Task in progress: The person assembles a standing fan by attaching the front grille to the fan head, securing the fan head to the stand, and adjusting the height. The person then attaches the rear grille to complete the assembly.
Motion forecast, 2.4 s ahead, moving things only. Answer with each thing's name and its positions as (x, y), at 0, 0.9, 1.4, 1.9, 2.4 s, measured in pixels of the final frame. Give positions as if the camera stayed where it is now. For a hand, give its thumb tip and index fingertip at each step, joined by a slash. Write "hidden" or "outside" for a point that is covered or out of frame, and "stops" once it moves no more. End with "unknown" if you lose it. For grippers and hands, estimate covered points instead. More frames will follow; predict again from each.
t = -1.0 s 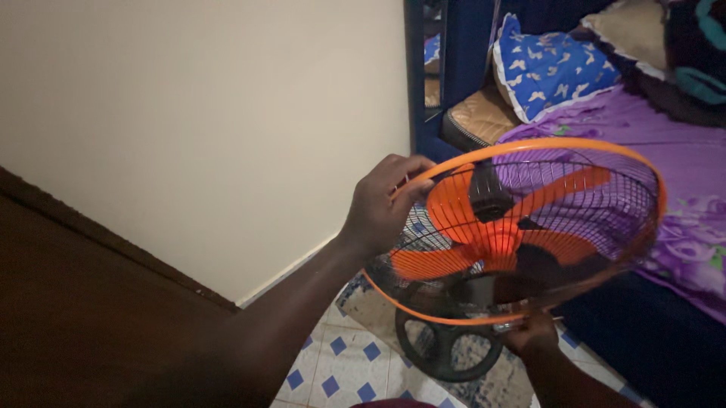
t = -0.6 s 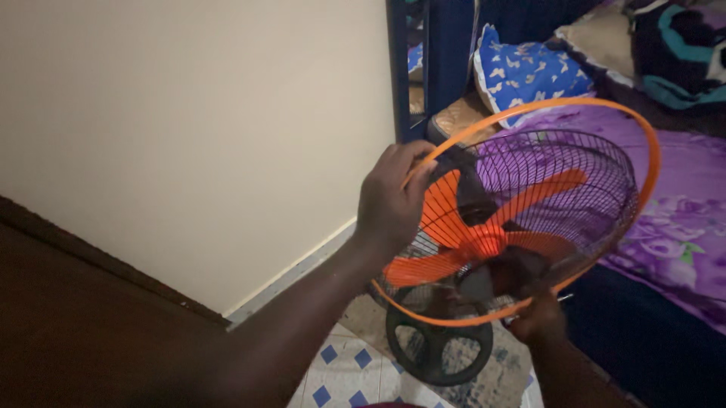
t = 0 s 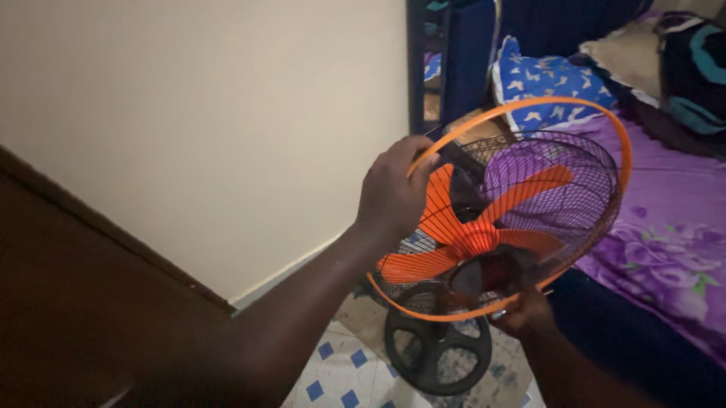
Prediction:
orange-rimmed front fan grille: (500, 220) (509, 209) (512, 188) (523, 184) (512, 151)
left hand: (436, 157)/(431, 149) (488, 188)/(455, 133) (476, 144)/(460, 94) (493, 130)/(481, 84) (481, 87)/(463, 58)
right hand: (521, 269)/(504, 268) (543, 269)/(522, 264) (571, 290)/(539, 279) (574, 288)/(541, 277) (561, 244)/(532, 246)

